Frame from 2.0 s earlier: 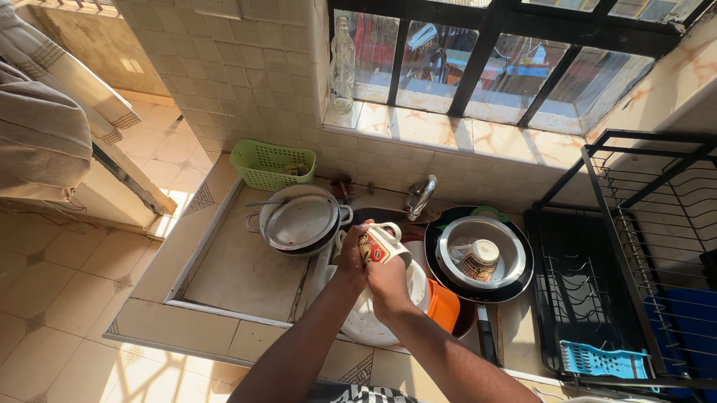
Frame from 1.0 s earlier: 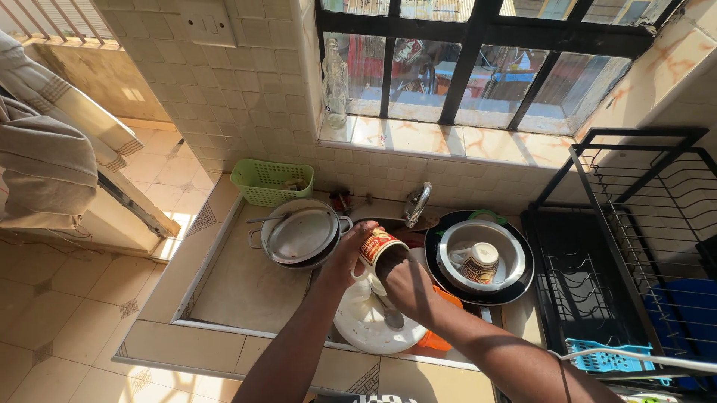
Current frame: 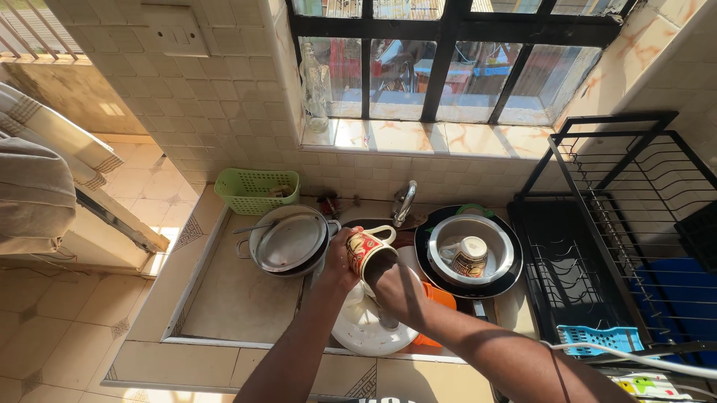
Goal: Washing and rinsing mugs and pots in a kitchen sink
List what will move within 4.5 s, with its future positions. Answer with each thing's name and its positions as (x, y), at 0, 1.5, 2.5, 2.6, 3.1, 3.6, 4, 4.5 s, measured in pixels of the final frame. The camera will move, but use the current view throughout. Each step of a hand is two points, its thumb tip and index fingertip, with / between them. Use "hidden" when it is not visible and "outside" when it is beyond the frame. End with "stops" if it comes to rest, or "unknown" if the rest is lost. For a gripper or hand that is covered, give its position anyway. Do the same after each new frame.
cream mug with red coffee print: (370, 253) (373, 250) (371, 275) (367, 272) (369, 276) (369, 275) (376, 268) (369, 264)
left hand: (357, 229)/(361, 232) (360, 224)/(362, 228) (375, 244)/(376, 258) (372, 244)/(373, 251) (367, 245)/(374, 255) (359, 240)/(367, 252) (350, 245)/(364, 247) (354, 239)/(365, 240)
right hand: (380, 291)/(383, 292) (369, 286)/(377, 290) (382, 292)/(385, 301) (384, 285)/(389, 299) (382, 298)/(369, 285) (387, 300)/(387, 301) (367, 297)/(364, 299) (373, 293)/(379, 300)

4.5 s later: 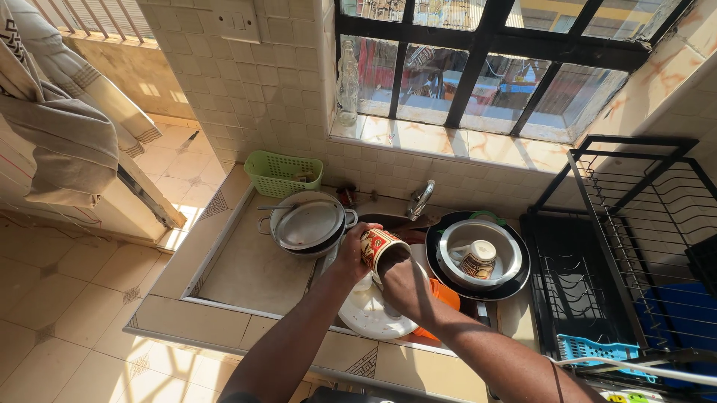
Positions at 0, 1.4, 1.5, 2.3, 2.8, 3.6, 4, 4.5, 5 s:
cream mug with red coffee print: (383, 250) (389, 244) (388, 242) (390, 241) (395, 237) (395, 242) (392, 241) (394, 242) (398, 241)
left hand: (372, 224)/(381, 226) (379, 222)/(383, 225) (378, 222)/(384, 223) (384, 216)/(387, 224) (382, 207)/(398, 220) (385, 221)/(390, 221) (389, 216)/(395, 218) (384, 220)/(391, 220) (382, 220)/(388, 214)
right hand: (384, 275)/(389, 282) (392, 264)/(388, 263) (394, 276)/(394, 273) (396, 263)/(395, 269) (396, 265)/(398, 271) (384, 267)/(389, 272) (392, 246)/(395, 253) (398, 269)/(400, 273) (373, 253)/(380, 258)

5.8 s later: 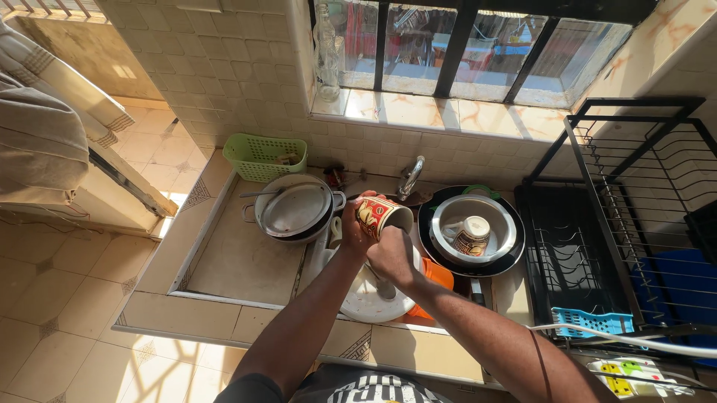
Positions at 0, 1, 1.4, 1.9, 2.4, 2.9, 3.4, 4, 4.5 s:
cream mug with red coffee print: (382, 217) (382, 226) (386, 252) (392, 255) (382, 252) (383, 248) (390, 252) (390, 244) (391, 229)
pink scrubbing cloth: hidden hidden hidden (428, 228) (412, 241) (426, 225) hidden hidden hidden
left hand: (363, 197)/(377, 192) (366, 207)/(372, 200) (375, 235)/(404, 233) (382, 234)/(403, 238) (364, 233)/(388, 246) (366, 217)/(386, 226) (381, 223)/(386, 234) (385, 214)/(388, 226) (381, 208)/(382, 213)
right hand: (379, 251)/(381, 259) (369, 243)/(371, 226) (384, 269)/(386, 248) (418, 222)/(414, 217) (400, 246)/(403, 240) (431, 227)/(426, 223) (399, 286)/(387, 280) (367, 258)/(387, 274) (376, 237)/(386, 245)

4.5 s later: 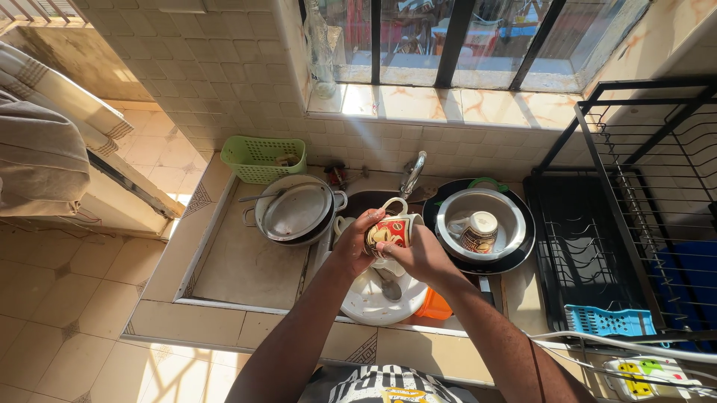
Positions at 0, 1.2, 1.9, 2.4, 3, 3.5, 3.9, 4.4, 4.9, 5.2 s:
pink scrubbing cloth: hidden (397, 249) (401, 236) (392, 242) (398, 220) (390, 234) (405, 228) (392, 239) (405, 241) (409, 238)
left hand: (381, 210)/(382, 216) (363, 218)/(379, 210) (392, 218)/(388, 206) (381, 211)/(381, 206) (386, 218)/(385, 208) (377, 211)/(379, 205) (383, 221)/(380, 213) (370, 212)/(377, 202) (360, 224)/(375, 213) (375, 225)/(383, 218)
right hand: (375, 243)/(386, 251) (394, 241)/(396, 233) (405, 224)/(408, 198) (396, 251)/(390, 224) (398, 219)/(398, 214) (390, 243)/(387, 214) (400, 219)/(406, 197) (386, 236)/(410, 216) (397, 239)/(411, 221) (401, 232)/(418, 221)

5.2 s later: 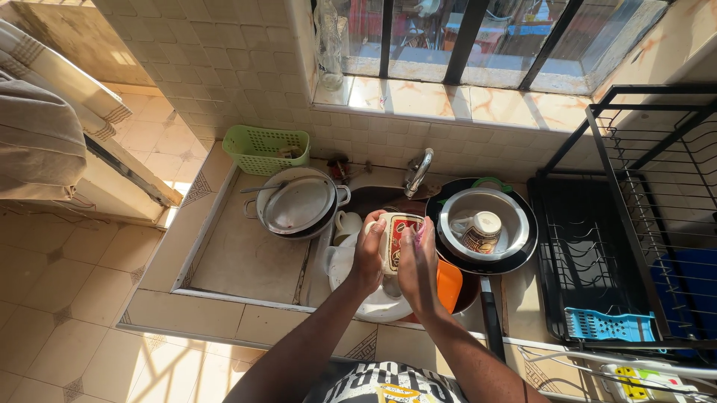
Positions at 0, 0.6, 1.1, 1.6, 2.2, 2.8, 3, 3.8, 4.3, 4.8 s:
cream mug with red coffee print: (401, 241) (398, 235) (402, 230) (405, 228) (406, 226) (403, 208) (396, 219) (398, 233) (405, 233) (392, 224)
pink scrubbing cloth: (417, 235) hidden hidden (418, 196) (425, 210) (397, 223) (409, 229) (400, 259) (422, 246) (405, 238)
left hand: (383, 221)/(390, 214) (372, 221)/(378, 209) (381, 214)/(390, 203) (397, 202)/(403, 203) (398, 202)/(403, 195) (396, 185)/(424, 201) (394, 200)/(413, 203) (391, 216)/(405, 225) (404, 218)/(416, 223) (388, 206)/(404, 216)
right hand: (410, 228)/(426, 218) (412, 236)/(421, 218) (421, 223)/(408, 218) (427, 197)/(420, 190) (412, 205)/(436, 184) (386, 253)/(388, 225) (407, 237)/(411, 220) (403, 255)/(399, 257) (425, 242)/(422, 230) (401, 241)/(401, 226)

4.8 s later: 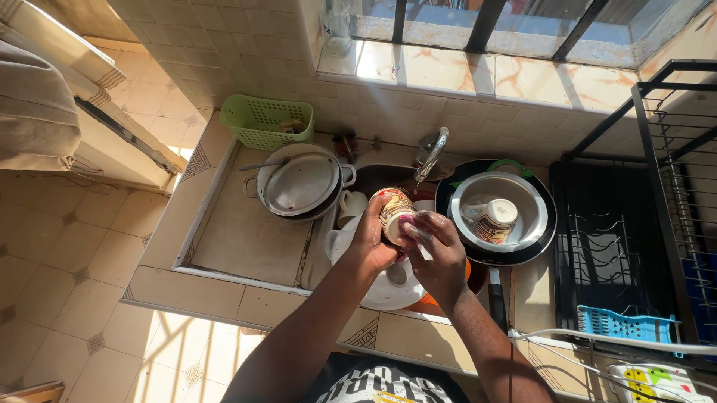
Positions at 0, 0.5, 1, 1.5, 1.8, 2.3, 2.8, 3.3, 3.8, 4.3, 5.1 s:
cream mug with red coffee print: (397, 216) (382, 222) (393, 220) (389, 214) (387, 214) (391, 209) (389, 207) (390, 225) (392, 233) (386, 230) (391, 242)
pink scrubbing cloth: (409, 235) (395, 246) (396, 247) (397, 248) (398, 248) (399, 249) (390, 257) (401, 222) (399, 202) (401, 222) (413, 226)
left hand: (393, 196)/(409, 207) (374, 203)/(389, 209) (387, 197)/(402, 205) (382, 193)/(394, 199) (380, 196)/(389, 202) (388, 189)/(400, 197) (385, 190)/(399, 196) (392, 209)/(397, 198) (384, 205)/(392, 206) (390, 212)/(384, 207) (400, 232)/(398, 220)
right hand: (404, 238)/(405, 223) (393, 226)/(390, 219) (399, 225)/(390, 225) (394, 221)/(388, 226) (397, 230)/(403, 233) (398, 234)/(399, 232) (395, 244)/(390, 241) (396, 215)/(402, 204) (403, 218)/(403, 186) (398, 226)/(411, 196) (418, 221)/(412, 206)

